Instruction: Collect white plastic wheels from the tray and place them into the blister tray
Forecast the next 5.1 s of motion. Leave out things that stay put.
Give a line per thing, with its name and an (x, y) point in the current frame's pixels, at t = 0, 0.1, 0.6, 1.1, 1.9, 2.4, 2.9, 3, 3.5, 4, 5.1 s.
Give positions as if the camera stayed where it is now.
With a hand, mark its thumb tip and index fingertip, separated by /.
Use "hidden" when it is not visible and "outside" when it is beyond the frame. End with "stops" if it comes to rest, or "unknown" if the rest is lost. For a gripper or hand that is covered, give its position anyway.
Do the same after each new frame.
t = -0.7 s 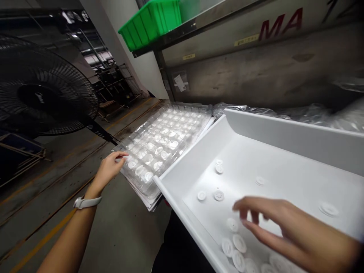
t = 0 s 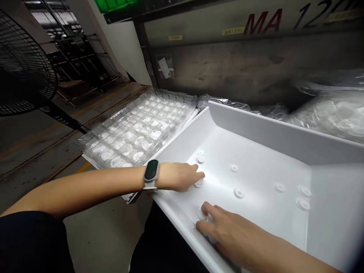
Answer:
bunch of white plastic wheels: hidden hidden hidden (238, 198) (241, 176) (237, 171) (233, 171) (232, 173) (225, 159) (233, 163) (233, 156)
white plastic wheel: (198, 183) (199, 185) (206, 197) (216, 216) hidden hidden hidden hidden hidden hidden hidden
left hand: (190, 189)/(198, 181) (200, 190)/(207, 182) (203, 190)/(203, 186) (219, 218)/(224, 222) (255, 176)/(265, 181) (246, 156)/(255, 174) (243, 151)/(258, 174) (244, 153)/(258, 175) (238, 148)/(241, 156) (243, 169)/(246, 160) (236, 154)/(249, 151)

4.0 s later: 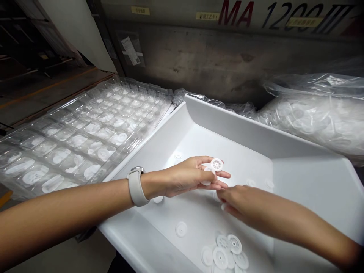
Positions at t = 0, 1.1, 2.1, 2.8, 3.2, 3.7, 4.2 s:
bunch of white plastic wheels: (212, 170) (212, 164) (214, 165) (213, 168) (213, 167) (209, 161) (210, 163)
left hand: (223, 179)/(224, 165) (215, 161)/(228, 158) (211, 175)/(231, 160) (211, 167)/(221, 161) (211, 165)/(229, 157) (207, 159)/(220, 153) (211, 160)/(222, 155)
right hand: (229, 204)/(231, 211) (224, 165)/(226, 166) (221, 184)/(218, 162) (222, 186)/(215, 190) (226, 198)/(216, 199) (219, 177)/(215, 179) (217, 180)/(212, 179)

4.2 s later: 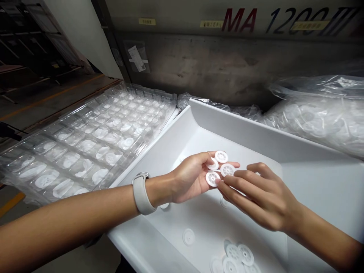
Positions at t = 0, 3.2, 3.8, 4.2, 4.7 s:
bunch of white plastic wheels: (219, 168) (229, 179) (228, 182) (224, 183) (235, 168)
left hand: (219, 165)/(231, 159) (228, 182)/(250, 164) (217, 158)/(248, 164) (212, 154)/(238, 174) (234, 180)/(237, 192)
right hand: (227, 186)/(221, 185) (247, 198)/(236, 201) (228, 199)/(216, 182) (220, 189)/(208, 175) (235, 154)/(224, 158)

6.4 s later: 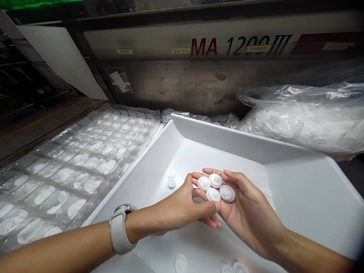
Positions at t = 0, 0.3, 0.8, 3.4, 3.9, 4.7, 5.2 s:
left hand: (224, 202)/(214, 186) (199, 167)/(222, 189) (193, 171)/(224, 198) (36, 175)/(38, 175) (33, 180)/(32, 180) (121, 242)/(134, 227) (162, 237)/(160, 229)
right hand: (225, 172)/(208, 172) (231, 170)/(210, 166) (220, 177)/(201, 173) unknown

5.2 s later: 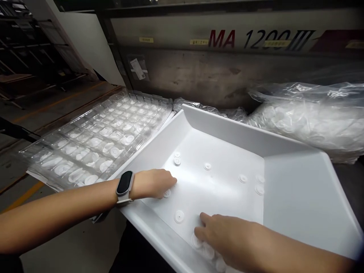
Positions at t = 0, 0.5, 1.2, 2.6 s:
white plastic wheel: (167, 193) (172, 195) (188, 200) (200, 206)
bunch of white plastic wheels: hidden hidden (214, 200) (213, 211)
left hand: (168, 196)/(166, 191) (170, 198)/(174, 192) (188, 209)/(190, 198) (205, 201)/(208, 189)
right hand: (233, 260)/(208, 245) (215, 263)/(204, 262) (226, 214)/(211, 209) (216, 200)/(208, 209)

